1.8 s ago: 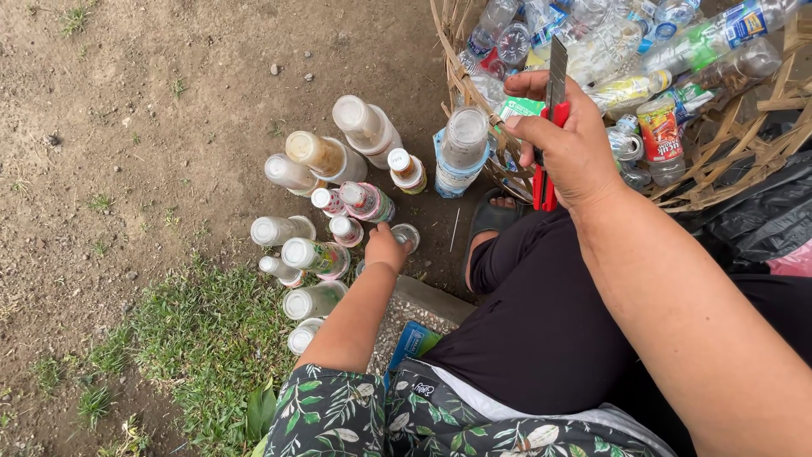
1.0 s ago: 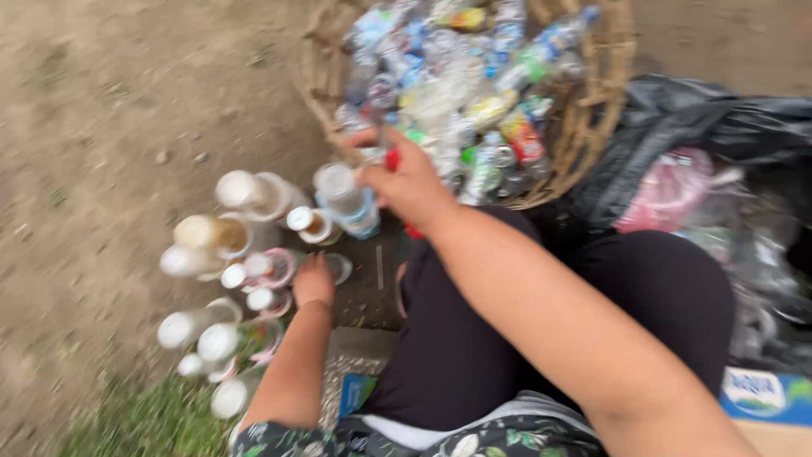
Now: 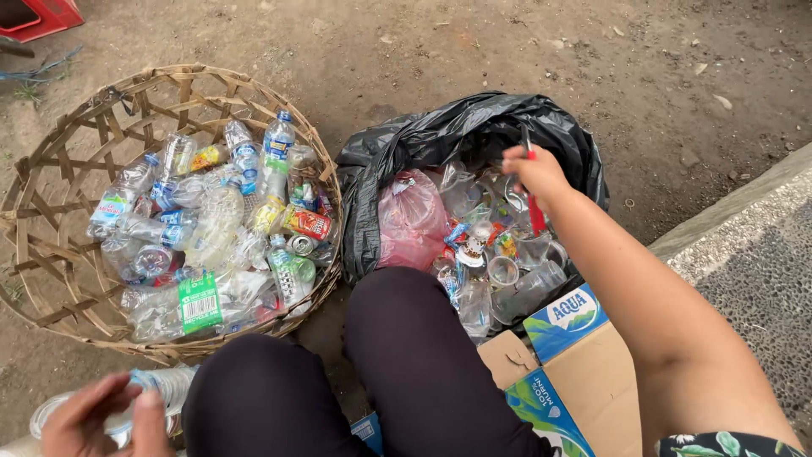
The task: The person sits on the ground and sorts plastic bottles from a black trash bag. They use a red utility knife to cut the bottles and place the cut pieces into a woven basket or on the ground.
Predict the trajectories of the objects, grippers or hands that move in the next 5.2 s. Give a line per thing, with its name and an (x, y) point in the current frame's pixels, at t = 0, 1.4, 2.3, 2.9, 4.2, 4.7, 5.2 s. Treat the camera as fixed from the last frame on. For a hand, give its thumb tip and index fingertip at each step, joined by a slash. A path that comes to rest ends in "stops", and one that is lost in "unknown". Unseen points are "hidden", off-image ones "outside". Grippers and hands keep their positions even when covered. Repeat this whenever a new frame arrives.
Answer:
red utility knife: (532, 184) (511, 242) (510, 222) (510, 218) (499, 248) (511, 228) (518, 230)
clear plastic cup with green-printed lid: hidden (478, 198) (480, 194) (481, 192) (479, 224) (487, 205) (493, 202)
left hand: (154, 400)/(109, 382) (495, 234)/(457, 179) (490, 226)/(488, 161) (482, 218)/(490, 161) (477, 232)/(484, 194) (491, 232)/(492, 181) (493, 229)/(501, 175)
right hand: (501, 165)/(503, 156) (501, 225)/(498, 206) (517, 227)/(501, 209) (513, 225)/(496, 202) (509, 243)/(492, 231) (523, 234)/(504, 219) (529, 233)/(510, 215)

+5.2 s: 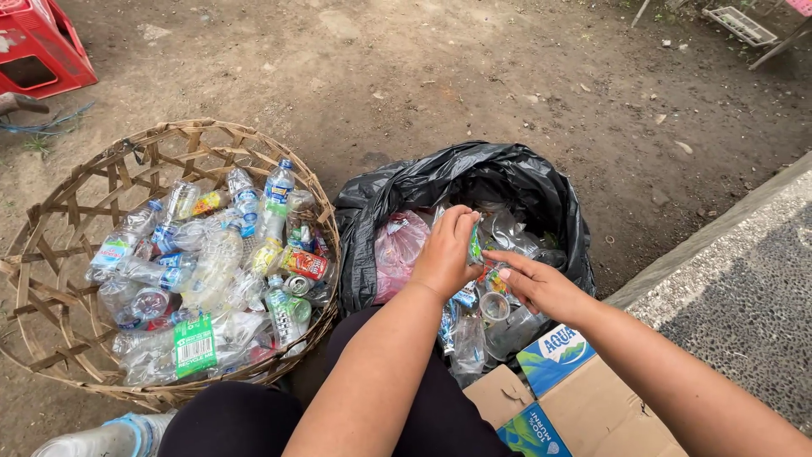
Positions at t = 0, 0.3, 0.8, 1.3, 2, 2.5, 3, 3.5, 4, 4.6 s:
red utility knife: (496, 269) (500, 268) (495, 268) (497, 267) (497, 267) (492, 266) (497, 258) (496, 257) (505, 251) (496, 260)
clear plastic cup with green-printed lid: (471, 242) (475, 248) (472, 248) (475, 249) (477, 245) (474, 251) (469, 240) (465, 243) (467, 255) (462, 273)
left hand: (473, 269)/(475, 217) (476, 273)/(481, 219) (469, 267)/(477, 218) (470, 270)/(483, 223) (473, 269)/(483, 221) (472, 270)/(480, 223) (477, 269)/(469, 218) (481, 274)/(464, 226) (479, 283)/(473, 236) (476, 268)/(473, 238)
right hand: (506, 272)/(488, 255) (506, 274)/(489, 258) (505, 273)/(488, 259) (504, 274)/(488, 259) (501, 273)/(484, 256) (494, 270)/(484, 252) (495, 262)/(484, 243) (503, 262)/(483, 246) (511, 254)/(492, 240) (504, 263)/(486, 247)

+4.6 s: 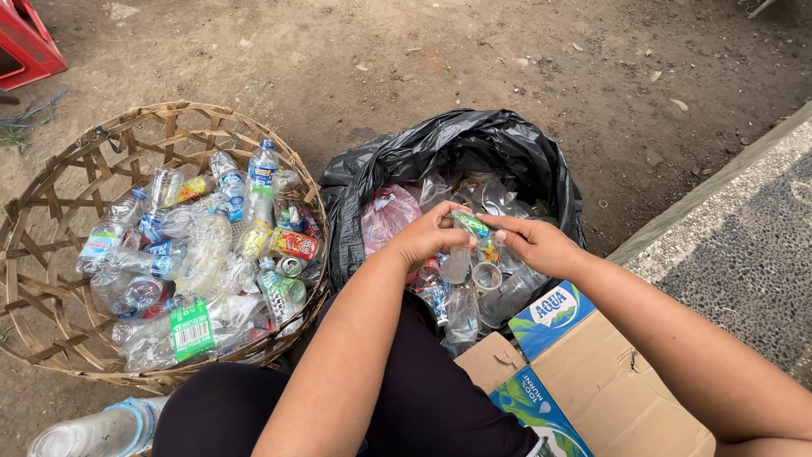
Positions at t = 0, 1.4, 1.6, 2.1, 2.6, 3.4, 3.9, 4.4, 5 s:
red utility knife: (492, 232) (463, 242) (471, 243) (521, 237) (466, 245) (488, 272) (480, 249) (504, 240) (498, 282)
clear plastic cup with green-printed lid: (458, 248) (434, 212) (432, 216) (433, 225) (440, 228) (445, 216) (451, 221) (450, 225) (459, 224)
left hand: (472, 242)/(469, 212) (440, 224)/(418, 200) (439, 228)/(423, 203) (431, 238)/(428, 214) (436, 240)/(436, 216) (455, 255)/(449, 235) (446, 242)/(444, 238) (451, 243)/(442, 240) (457, 228)/(449, 227)
right hand: (500, 235)/(482, 220) (464, 240)/(453, 221) (476, 237)/(467, 222) (514, 227)/(507, 214) (473, 245)/(459, 229) (473, 239)/(466, 224) (480, 244)/(471, 230) (502, 237)/(492, 223) (483, 236)/(473, 242)

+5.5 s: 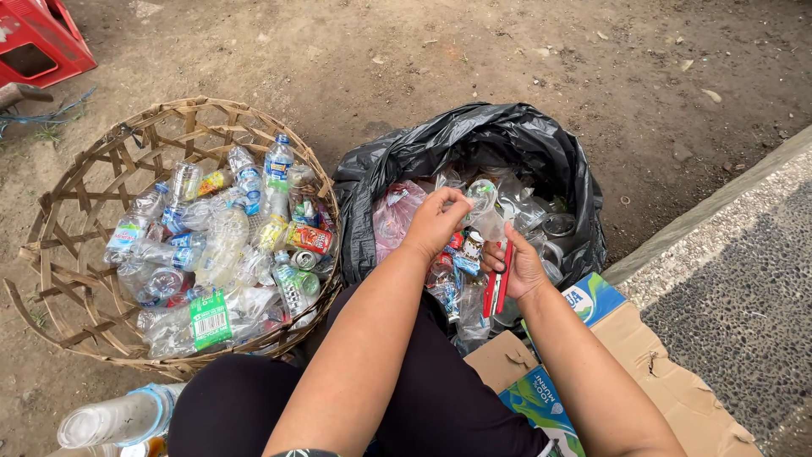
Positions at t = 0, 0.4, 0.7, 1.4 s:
red utility knife: (499, 269) (498, 271) (500, 278) (479, 276)
clear plastic cup with green-printed lid: (485, 212) (478, 223) (477, 231) (469, 209)
left hand: (473, 208)/(468, 208) (463, 226)/(458, 211) (452, 228)/(455, 217) (483, 219)/(458, 187)
right hand: (512, 220)/(500, 241) (506, 226)/(500, 246) (504, 232)/(501, 249) (502, 218)/(473, 240)

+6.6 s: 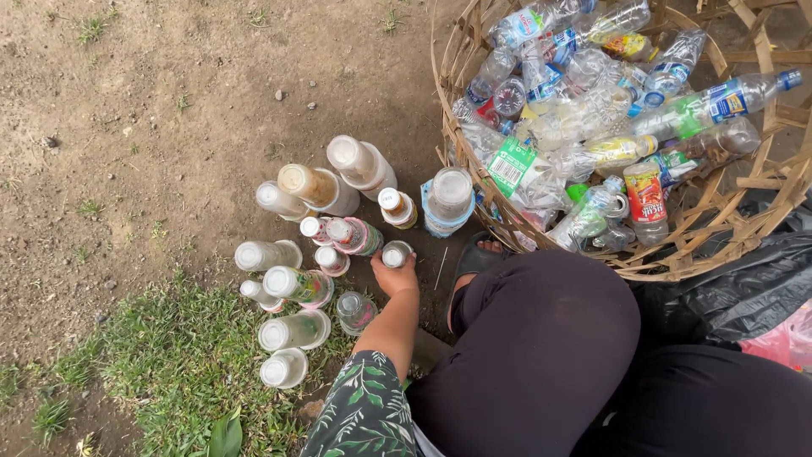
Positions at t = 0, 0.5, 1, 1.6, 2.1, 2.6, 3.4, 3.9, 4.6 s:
left hand: (414, 254)/(382, 250) (410, 260)/(381, 255) (418, 252)/(384, 264) (554, 166)/(557, 131) (738, 199)/(738, 179) (725, 209)/(723, 191) (693, 219)/(699, 196) (705, 221)/(709, 202) outside

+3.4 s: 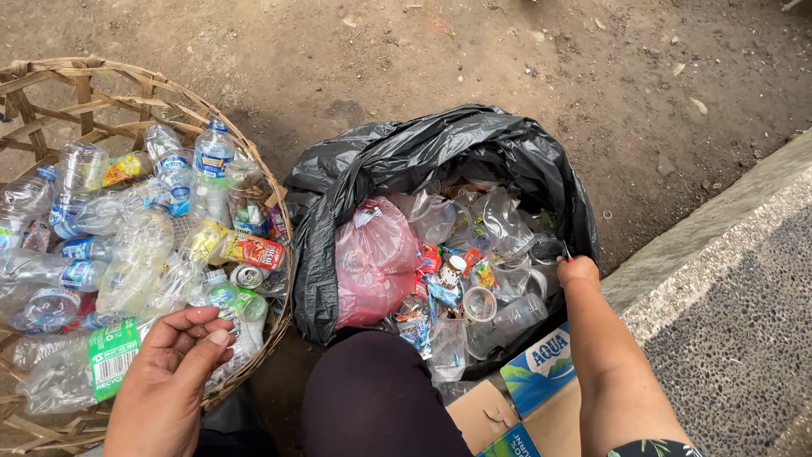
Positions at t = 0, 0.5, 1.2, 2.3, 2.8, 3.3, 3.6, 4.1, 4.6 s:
red utility knife: (567, 256) (561, 257) (591, 276) (539, 319) (530, 313) (542, 299) (539, 299) (536, 300) (526, 298)
clear ribbed plastic cup: (547, 253) (544, 252) (558, 230) (481, 291) (476, 296) (487, 283) (484, 279) (482, 276) (473, 256)
left hand: (217, 341)/(214, 316) (227, 334)/(226, 311) (317, 312)/(310, 285) (484, 344)/(473, 276) (468, 344)/(456, 279) (465, 309)/(448, 268) (473, 299)/(452, 264) (466, 287)/(448, 262) (469, 287)/(450, 265)
right hand: (560, 260)/(567, 272) (557, 262)/(558, 276) (574, 244)/(575, 247) (506, 298)/(509, 302) (482, 327)/(484, 266) (508, 296)/(507, 258) (506, 293)/(507, 254) (507, 287)/(508, 253) (493, 287)/(503, 262)

